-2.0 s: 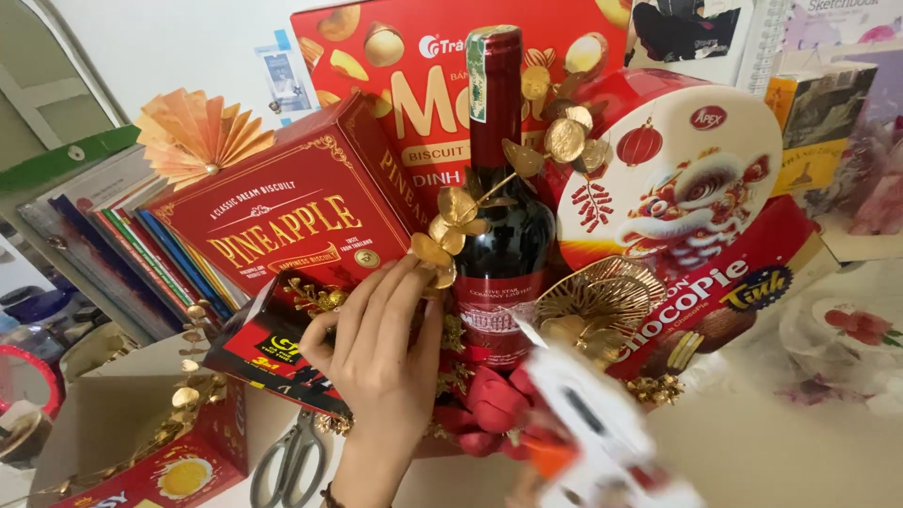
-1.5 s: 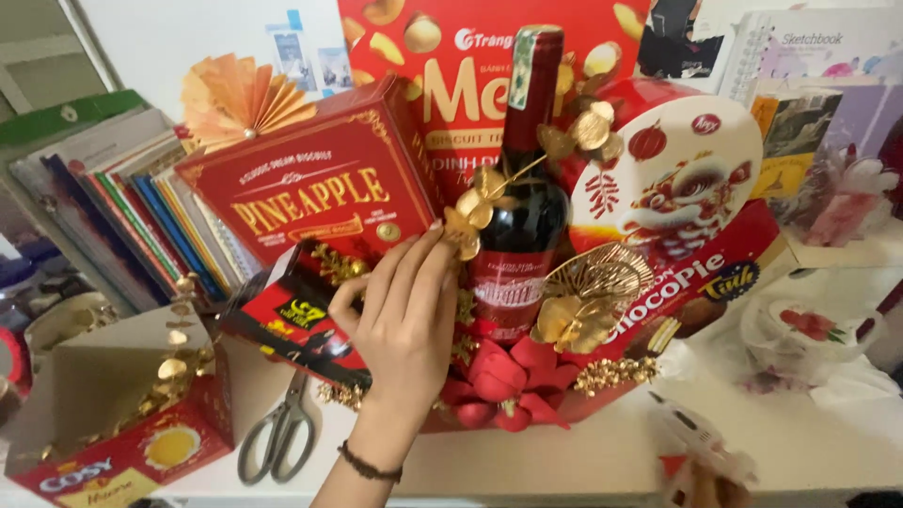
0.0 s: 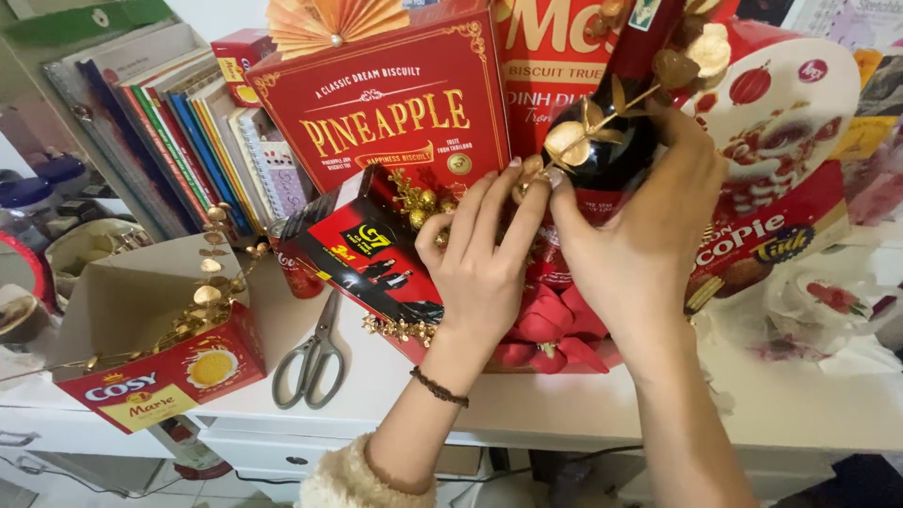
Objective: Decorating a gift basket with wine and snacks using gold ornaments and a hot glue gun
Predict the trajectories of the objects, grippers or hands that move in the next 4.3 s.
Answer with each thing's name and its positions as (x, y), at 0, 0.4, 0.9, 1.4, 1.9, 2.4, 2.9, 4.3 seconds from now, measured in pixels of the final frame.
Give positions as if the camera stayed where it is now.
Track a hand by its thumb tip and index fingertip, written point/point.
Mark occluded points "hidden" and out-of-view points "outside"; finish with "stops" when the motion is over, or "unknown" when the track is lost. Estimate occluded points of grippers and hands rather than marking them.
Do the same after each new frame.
right hand: (565, 176)/(653, 114) (585, 182)/(655, 111) (565, 189)/(657, 113) (562, 186)/(650, 116) (556, 188)/(651, 125) (558, 187)/(650, 124) (562, 188)/(646, 131) (553, 185)/(647, 127)

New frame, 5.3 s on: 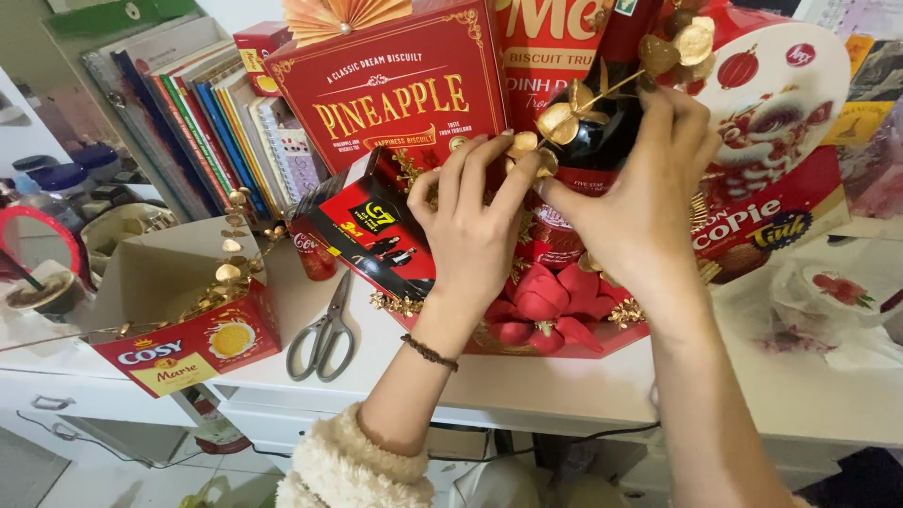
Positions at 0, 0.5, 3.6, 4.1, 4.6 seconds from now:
white hot glue gun: hidden (665, 383) hidden hidden (660, 292)
gold leaf sprig: (597, 99) (600, 103) (630, 80) (632, 86) (623, 91)
left hand: (514, 160)/(532, 155) (509, 172)/(510, 148) (570, 136)/(581, 122) (563, 172)/(586, 129) (561, 168)/(567, 129)
right hand: (547, 181)/(637, 99) (562, 187)/(661, 94) unknown

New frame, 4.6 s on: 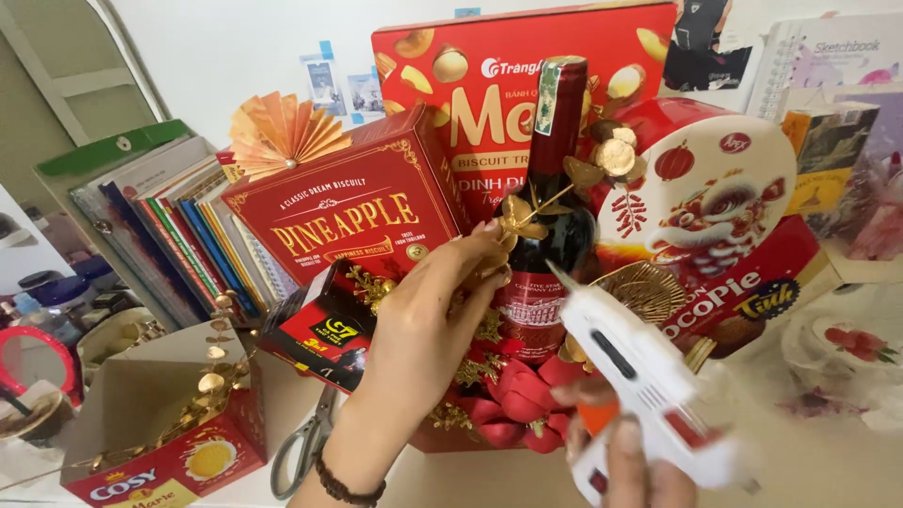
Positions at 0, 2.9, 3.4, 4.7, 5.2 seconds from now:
white hot glue gun: (638, 384) (715, 440) hidden (684, 444) (684, 444)
gold leaf sprig: (546, 203) (552, 209) (551, 202) (513, 215) (520, 214)
left hand: (500, 279)/(497, 244) (510, 283)/(516, 255) (505, 282)/(513, 251) (474, 284)/(479, 254) (483, 283)/(485, 252)
right hand: (608, 416)/(580, 391) (708, 442)/(719, 493) (651, 348)/(669, 326) (487, 244)/(483, 254) (514, 293)/(497, 258)

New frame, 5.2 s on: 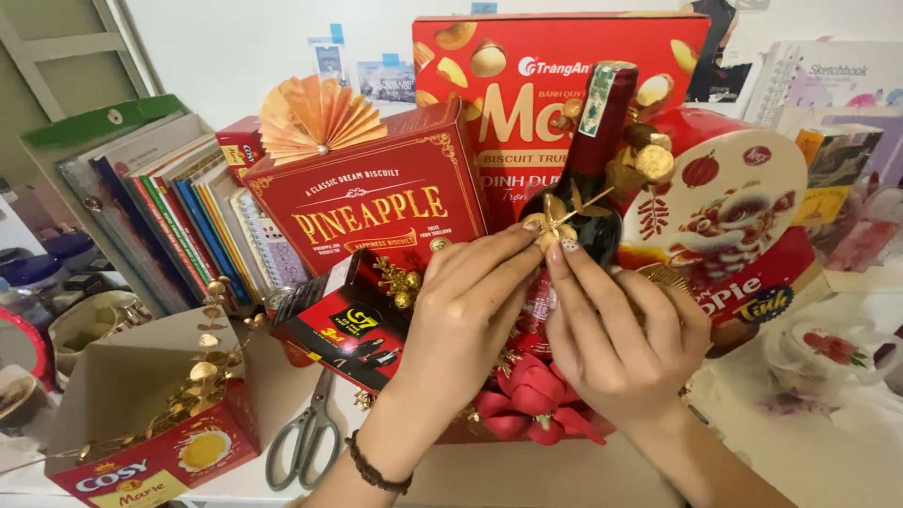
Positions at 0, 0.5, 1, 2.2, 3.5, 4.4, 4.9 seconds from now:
gold leaf sprig: (581, 207) (593, 204) (594, 206) (593, 206) (591, 206) (595, 202) (606, 207)
left hand: (534, 276)/(541, 245) (533, 280)/(530, 239) (541, 278)/(552, 223) (534, 274)/(550, 226) (538, 276)/(547, 232) (524, 283)/(542, 228) (535, 286)/(557, 234)
right hand: (574, 287)/(553, 251) (567, 292)/(562, 255) (572, 297)/(562, 258) (553, 292)/(558, 249) (555, 288)/(556, 247) (556, 295)/(561, 248) (617, 288)/(652, 226)

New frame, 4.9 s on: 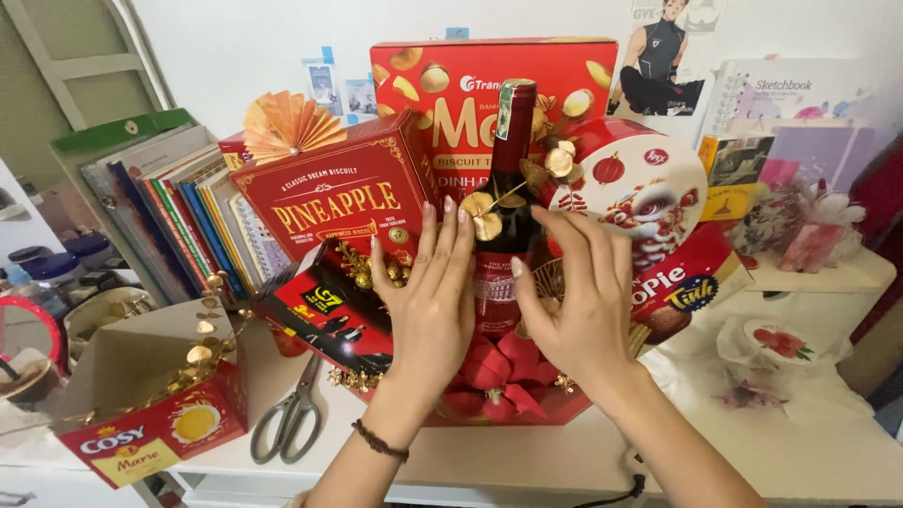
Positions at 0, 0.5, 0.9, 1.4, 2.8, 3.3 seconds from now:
white hot glue gun: (642, 439) (642, 439) (642, 439) (642, 439) (663, 431) (671, 422)
gold leaf sprig: (508, 193) (509, 196) (508, 196) (508, 196) (526, 198) (520, 198)
left hand: (462, 262)/(470, 215) (462, 268)/(465, 210) (469, 270)/(435, 195) (479, 272)/(436, 196) (458, 259)/(505, 230) (459, 273)/(504, 224)
right hand: (517, 259)/(535, 206) (527, 271)/(490, 242) (531, 272)/(496, 246) (530, 274)/(495, 239) (625, 440)/(675, 471) (612, 432)/(633, 441)

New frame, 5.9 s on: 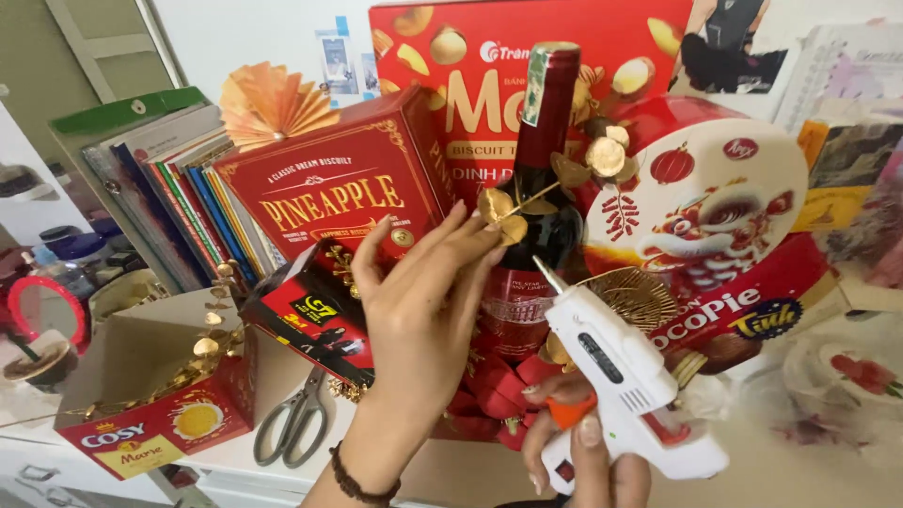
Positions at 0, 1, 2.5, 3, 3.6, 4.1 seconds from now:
white hot glue gun: (621, 378) (606, 347) hidden hidden (705, 466) (678, 476)
gold leaf sprig: (538, 196) (547, 196) (528, 200) (517, 199) (523, 206) (514, 203)
left hand: (497, 253)/(500, 242) (492, 243)/(508, 235) (509, 246)/(462, 195) (513, 247)/(450, 188) (506, 255)/(464, 183) (492, 262)/(475, 186)
right hand: (579, 421)/(548, 398) (575, 383)/(544, 380) unknown

